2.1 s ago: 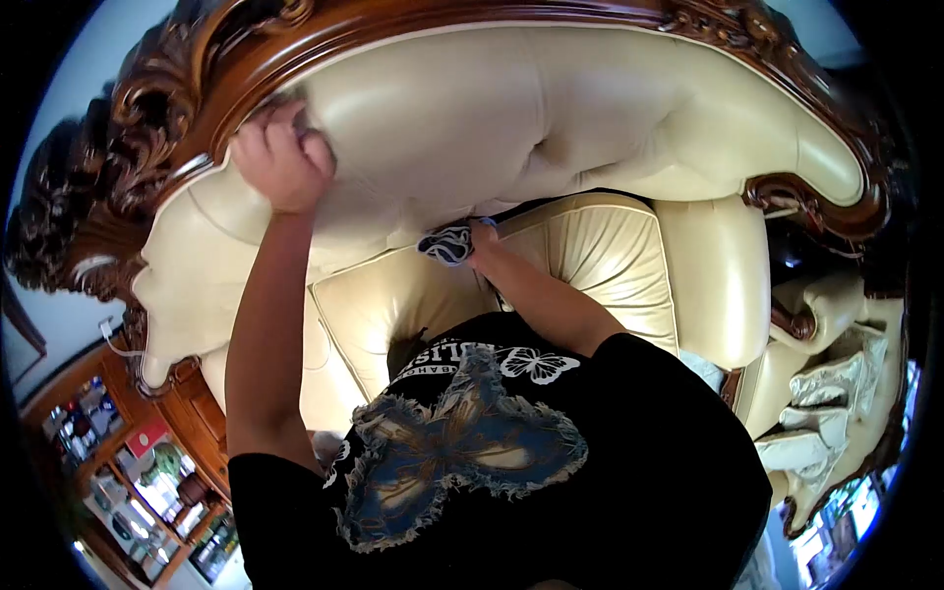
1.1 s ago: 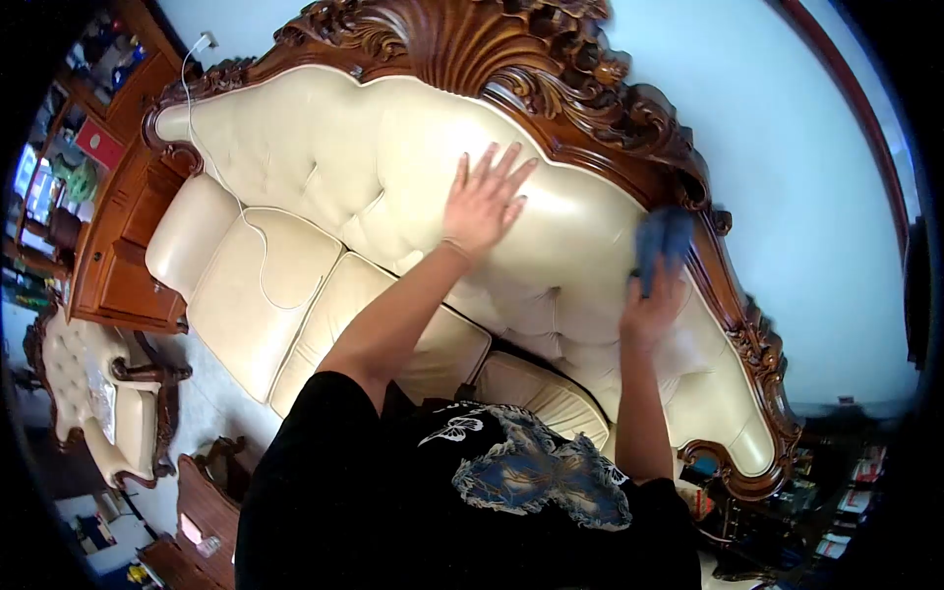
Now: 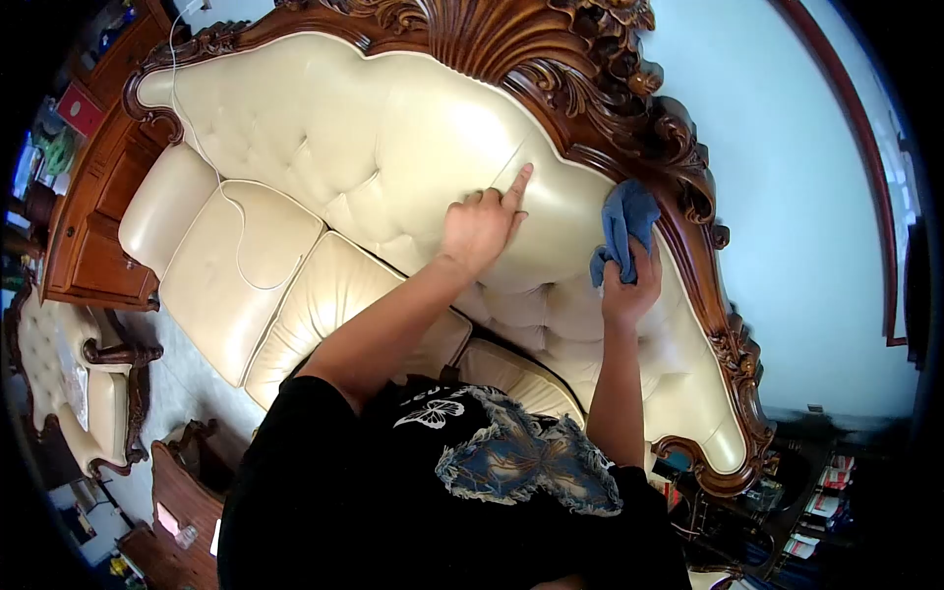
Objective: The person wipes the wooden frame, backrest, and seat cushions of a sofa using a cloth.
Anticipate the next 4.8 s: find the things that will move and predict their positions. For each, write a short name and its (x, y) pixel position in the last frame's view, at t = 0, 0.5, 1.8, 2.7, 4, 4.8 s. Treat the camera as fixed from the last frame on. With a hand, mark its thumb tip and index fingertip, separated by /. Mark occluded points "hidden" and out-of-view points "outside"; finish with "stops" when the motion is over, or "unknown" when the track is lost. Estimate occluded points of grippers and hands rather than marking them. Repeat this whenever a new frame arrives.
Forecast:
blue cloth with white trim: (625, 226) (628, 224) (424, 121) (326, 181) (280, 158) (364, 219)
left hand: (523, 217)/(529, 168) (508, 244)/(513, 192) (425, 150)/(450, 109) (334, 178)/(297, 178) (296, 152)/(266, 159) (365, 221)/(331, 199)
right hand: (616, 263)/(629, 235) (620, 262)/(633, 235) (552, 156)/(543, 144) (546, 155)/(543, 148) stops

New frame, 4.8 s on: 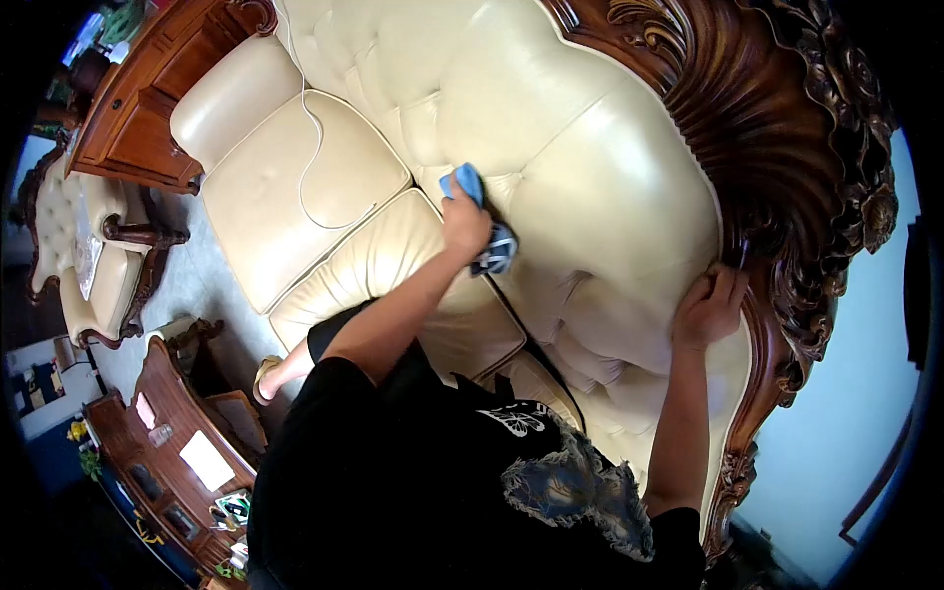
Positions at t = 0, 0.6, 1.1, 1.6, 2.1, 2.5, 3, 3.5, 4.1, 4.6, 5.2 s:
blue cloth with white trim: (478, 212) (506, 278) (456, 192) (487, 283) (485, 291) (235, 447) (260, 493) (237, 450) (191, 418) (210, 427) (365, 530)
left hand: (478, 214)/(446, 173) (513, 289)/(493, 250) (461, 210)/(431, 171) (484, 265)/(466, 245) (485, 276)/(483, 266) (222, 448)/(215, 436) (242, 497)/(240, 487) (217, 453)/(219, 438) (179, 414)/(191, 402) (191, 419)/(210, 405) (366, 532)/(372, 517)
right hand: (710, 273)/(715, 265) (711, 273)/(715, 264) (711, 280)/(712, 270) (712, 278)/(712, 269) (717, 283)/(718, 277) (716, 294)/(713, 282) (708, 296)/(712, 285) (719, 312)/(725, 306) (529, 459)/(533, 450) (462, 539)/(467, 534) (384, 581)/(412, 542)

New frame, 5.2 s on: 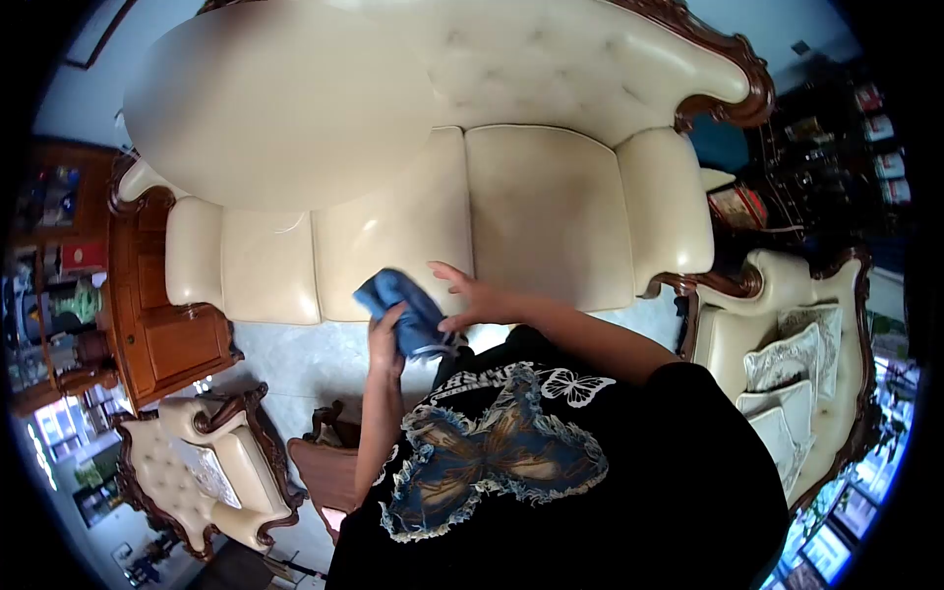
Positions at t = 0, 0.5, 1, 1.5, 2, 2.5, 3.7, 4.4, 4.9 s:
blue cloth with white trim: (409, 313) (503, 268) (505, 267) (500, 270) (494, 284) (558, 154) (466, 295) (501, 146) (454, 369)
left hand: (398, 304)/(403, 296) (456, 242)/(467, 246) (452, 232)/(470, 241) (477, 284)/(469, 263) (479, 322)/(481, 299) (469, 393)/(466, 383) (475, 389)/(475, 384) (395, 302)/(347, 293) (396, 300)/(347, 293)
right hand: (441, 327)/(433, 268) (537, 265)/(530, 251) (538, 275)/(522, 260) (519, 261)/(517, 258) (496, 276)/(497, 272) (562, 157)/(562, 128) (471, 309)/(464, 299) (499, 150)/(497, 134) (444, 365)/(447, 366)

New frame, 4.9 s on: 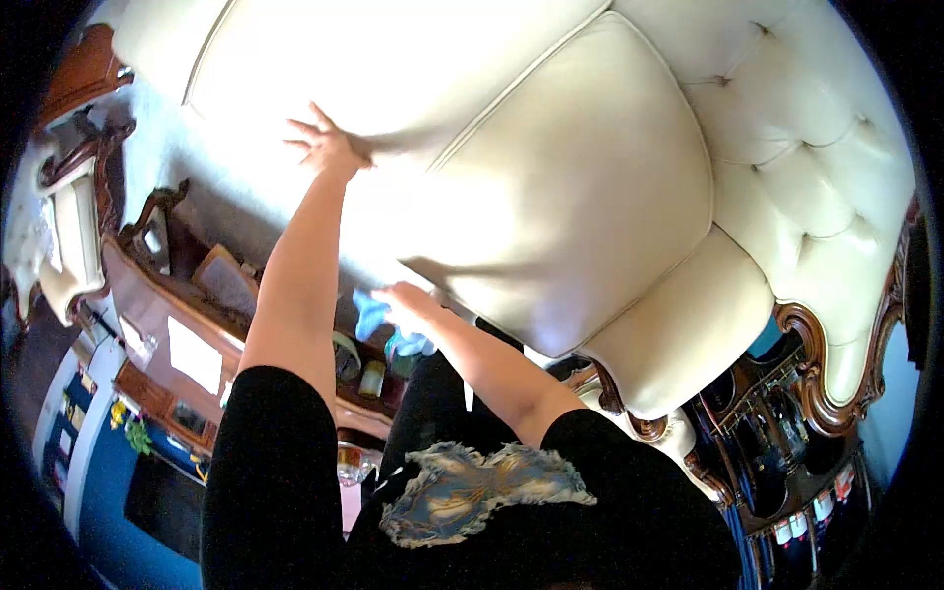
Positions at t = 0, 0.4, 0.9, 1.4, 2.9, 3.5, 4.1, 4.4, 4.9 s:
blue cloth with white trim: (386, 320) (709, 153) (522, 100) (528, 141) (536, 167) (291, 169) (495, 19) (546, 49) outside
left hand: (372, 165)/(306, 102) (378, 166)/(310, 102) (379, 162)/(312, 102) (376, 157)/(310, 102) (365, 384)/(364, 370) (256, 342)/(257, 330) (194, 146)/(190, 127) (203, 49)/(164, 31) (221, 43)/(174, 22)
right hand: (378, 309)/(377, 302) (702, 162)/(730, 150) (506, 115)/(514, 102) (527, 153)/(540, 127) (532, 162)/(580, 135) (281, 185)/(298, 149) (476, 30)/(534, 11) (533, 42)/(576, 42) outside

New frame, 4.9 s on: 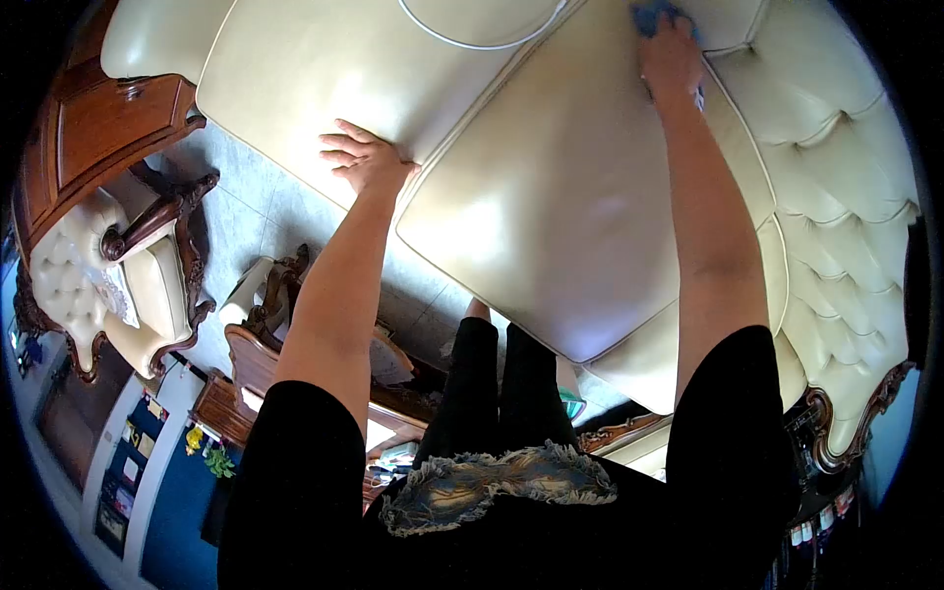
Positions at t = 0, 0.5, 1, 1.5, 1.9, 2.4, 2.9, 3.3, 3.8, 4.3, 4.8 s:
blue cloth with white trim: (661, 25) (436, 233) (694, 179) (461, 285) (751, 202) (448, 354) (727, 262) (529, 330) (457, 279) (675, 92) (451, 240)
right hand: (647, 35)/(664, 18) (398, 244)/(402, 234) (692, 196)/(720, 166) (448, 305)/(432, 291) (744, 218)/(771, 200) (466, 360)/(445, 342) (717, 267)/(742, 257) (504, 333)/(556, 333) (431, 293)/(488, 277) (668, 90)/(689, 81) (416, 258)/(411, 236)

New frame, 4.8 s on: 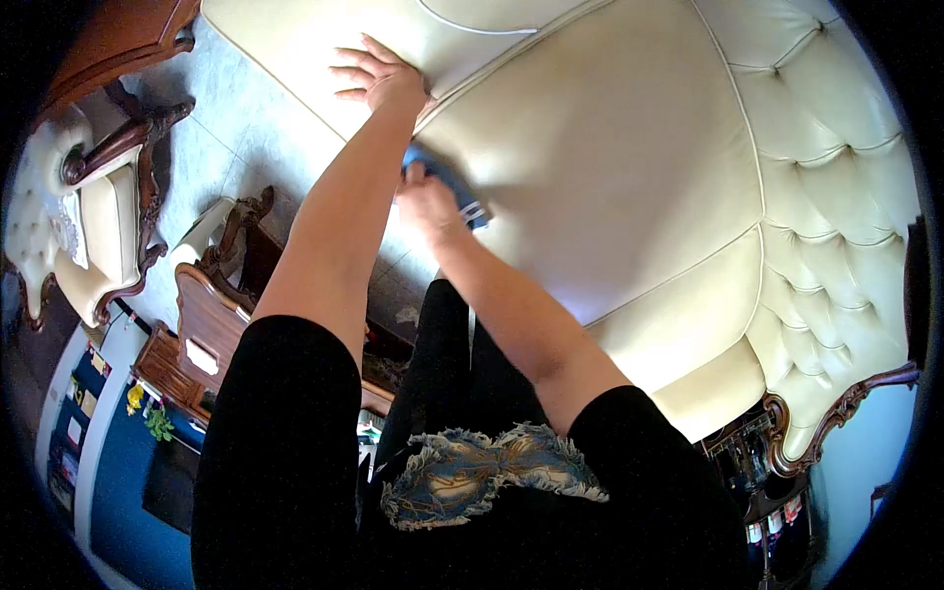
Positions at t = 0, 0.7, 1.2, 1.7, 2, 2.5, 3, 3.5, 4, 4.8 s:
blue cloth with white trim: (447, 183) (622, 259) (616, 251) (555, 280) (467, 264) (462, 219) (382, 83) (298, 228) (312, 54) hidden
white charging cable: (457, 25) (457, 25) outside hidden hidden hidden hidden hidden hidden hidden
left hand: (428, 91)/(360, 37) (465, 84)/(460, 46) (450, 66)/(448, 59) (292, 77)/(290, 73) (107, 152)/(106, 154) (66, 105)/(68, 112) unknown
right hand: (405, 197)/(403, 172) (605, 267)/(643, 256) (593, 264)/(627, 250) (541, 285)/(574, 265) (464, 288)/(504, 241) (466, 239)/(499, 192) (381, 97)/(414, 59) (297, 220)/(332, 227) (286, 71)/(355, 58) unknown

